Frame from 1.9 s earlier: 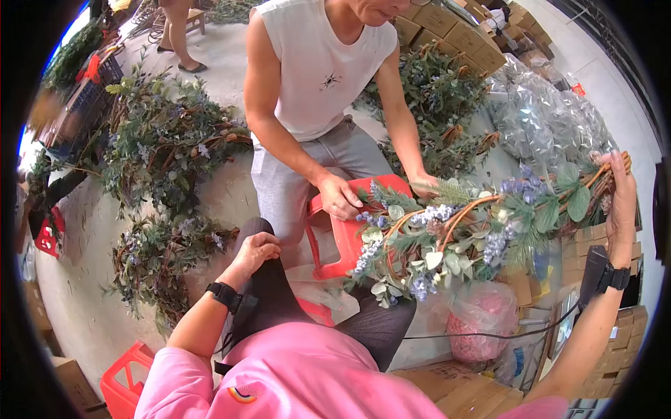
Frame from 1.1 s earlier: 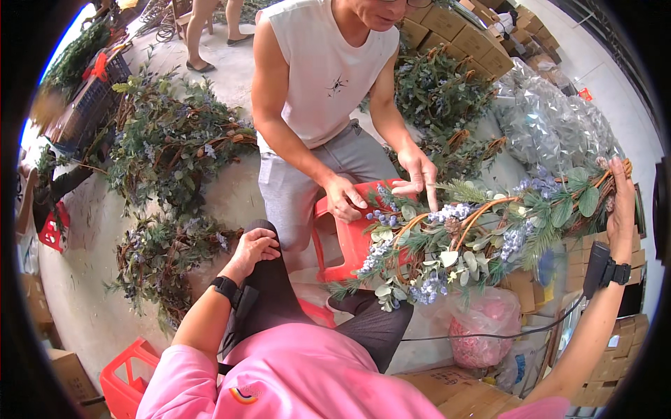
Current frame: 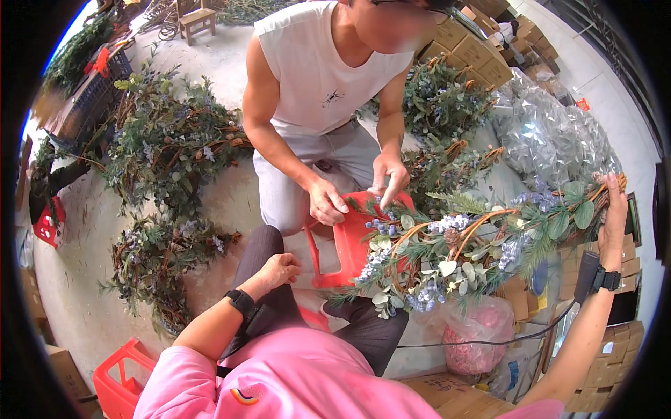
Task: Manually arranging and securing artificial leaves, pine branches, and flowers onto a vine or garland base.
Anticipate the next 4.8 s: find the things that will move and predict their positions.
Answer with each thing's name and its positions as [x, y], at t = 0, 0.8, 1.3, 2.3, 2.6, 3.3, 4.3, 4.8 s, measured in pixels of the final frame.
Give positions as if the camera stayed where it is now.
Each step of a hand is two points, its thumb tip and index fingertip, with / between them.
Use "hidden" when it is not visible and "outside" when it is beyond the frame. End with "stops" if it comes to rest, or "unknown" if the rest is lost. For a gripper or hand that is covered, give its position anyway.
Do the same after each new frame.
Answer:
cone-shaped vine garland with leaves and blue flowers: [474, 243] [514, 236] [529, 283] [452, 279] [445, 278] stops
cone-shaped vine garland with leaves and blue flowers: [170, 251] [170, 251] [170, 251] [170, 251] [170, 251] [170, 251] [159, 251] [130, 150]
left hand: [297, 271]/[299, 268] [297, 265]/[299, 263] [294, 263]/[297, 262] [284, 272]/[284, 272] [295, 270]/[294, 272] [172, 299]/[174, 301] [173, 269]/[173, 270] [119, 194]/[118, 200]
right hand: [611, 175]/[601, 175] [625, 206]/[621, 201] [633, 261]/[631, 258] [492, 271]/[492, 274] [506, 242]/[498, 243] [494, 245]/[495, 251] [478, 241]/[477, 244] [403, 213]/[401, 214]

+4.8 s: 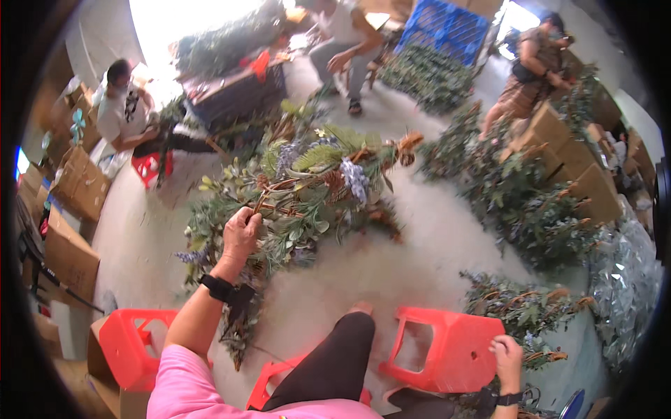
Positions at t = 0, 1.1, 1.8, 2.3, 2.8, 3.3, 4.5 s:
cone-shaped vine garland with leaves and blue flowers: [299, 194] [559, 319] [569, 334] [555, 329] [564, 341] [552, 336] [547, 325]
left hand: [260, 217]/[254, 220] [489, 328]/[486, 324] [500, 372]/[499, 360] [571, 295]/[565, 295] [575, 325]/[573, 319] [590, 296]/[589, 279] [524, 363]/[514, 349]

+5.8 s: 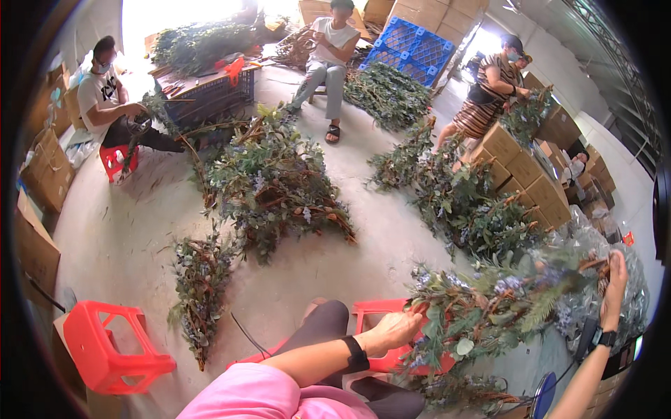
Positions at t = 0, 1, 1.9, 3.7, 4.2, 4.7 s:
cone-shaped vine garland with leaves and blue flowers: [498, 302] [508, 305] [508, 310] [499, 283] hidden hidden
left hand: [418, 327]/[413, 322] [436, 325]/[423, 323] [421, 305]/[433, 297] [359, 306]/[363, 304] [381, 311]/[382, 320] [387, 327]/[387, 332]
right hand: [615, 256]/[608, 254] [621, 259]/[615, 255] [624, 264]/[620, 258] [597, 229]/[593, 225] unknown

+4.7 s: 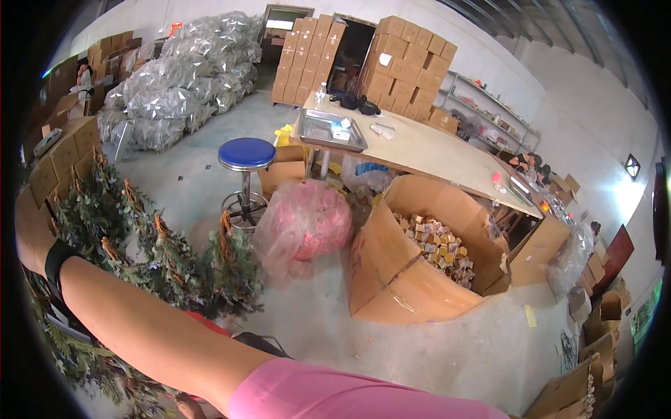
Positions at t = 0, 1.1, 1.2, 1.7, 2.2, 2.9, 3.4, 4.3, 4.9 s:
cone-shaped vine garland with leaves and blue flowers: hidden [84, 353] [82, 344] [69, 357] [79, 378] hidden [94, 403] [92, 400] hidden

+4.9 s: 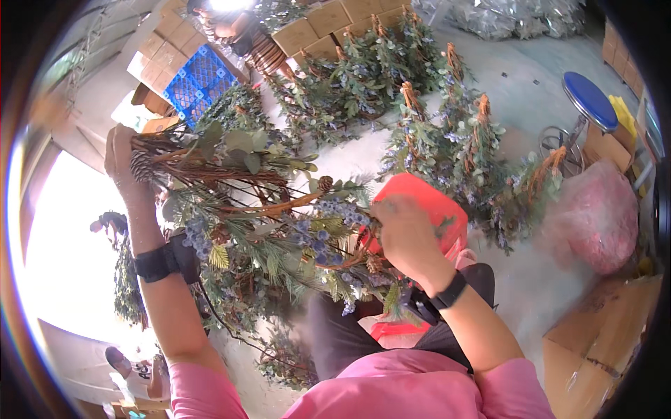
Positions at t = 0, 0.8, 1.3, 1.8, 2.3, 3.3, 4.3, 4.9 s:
cone-shaped vine garland with leaves and blue flowers: [267, 220] [253, 218] [261, 222] [262, 223] [264, 245] [242, 249] [326, 173] [325, 176]
left hand: [127, 130]/[133, 138] [125, 129]/[139, 135] [136, 115]/[149, 115] [139, 129]/[147, 121] [108, 191]/[124, 188] [108, 191]/[122, 181] [230, 24]/[252, 5] [248, 34]/[235, 23]
right hand: [385, 224]/[381, 218] [326, 236]/[321, 230] [336, 216]/[340, 210] [422, 202]/[424, 211] [319, 303]/[312, 273] [367, 248]/[370, 245] [393, 293]/[392, 284] [381, 225]/[383, 208]

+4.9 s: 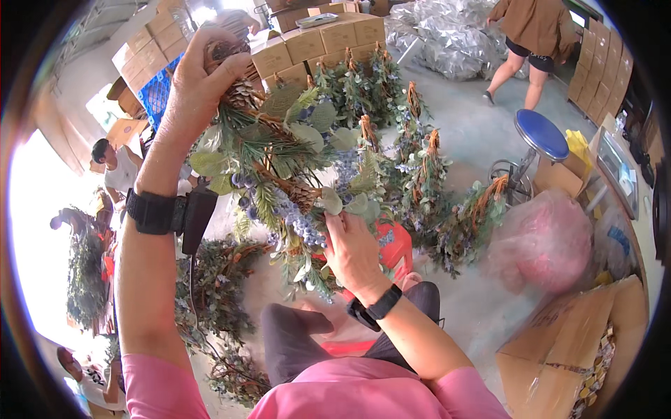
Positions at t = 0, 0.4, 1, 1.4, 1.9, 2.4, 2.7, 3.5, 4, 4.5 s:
cone-shaped vine garland with leaves and blue flowers: [285, 183] [292, 181] [283, 179] [278, 183] [277, 186] [271, 185] [278, 192] [240, 251] [210, 256] [221, 264]
left hand: [246, 58]/[236, 45] [239, 50]/[230, 46] [227, 55]/[219, 48] [216, 67]/[207, 60] [218, 68]/[210, 58] [209, 71]/[202, 60] [171, 89]/[167, 75] [100, 202]/[99, 190] [105, 234]/[89, 212] [104, 255]/[82, 226]
right hand: [329, 235]/[331, 219] [322, 248]/[322, 230] [339, 236]/[344, 223] [344, 231]/[344, 223] [340, 220]/[345, 209] [333, 211]/[336, 210] [337, 185]/[339, 183] [325, 280]/[321, 273] [312, 231]/[306, 219] [277, 272]/[269, 260]

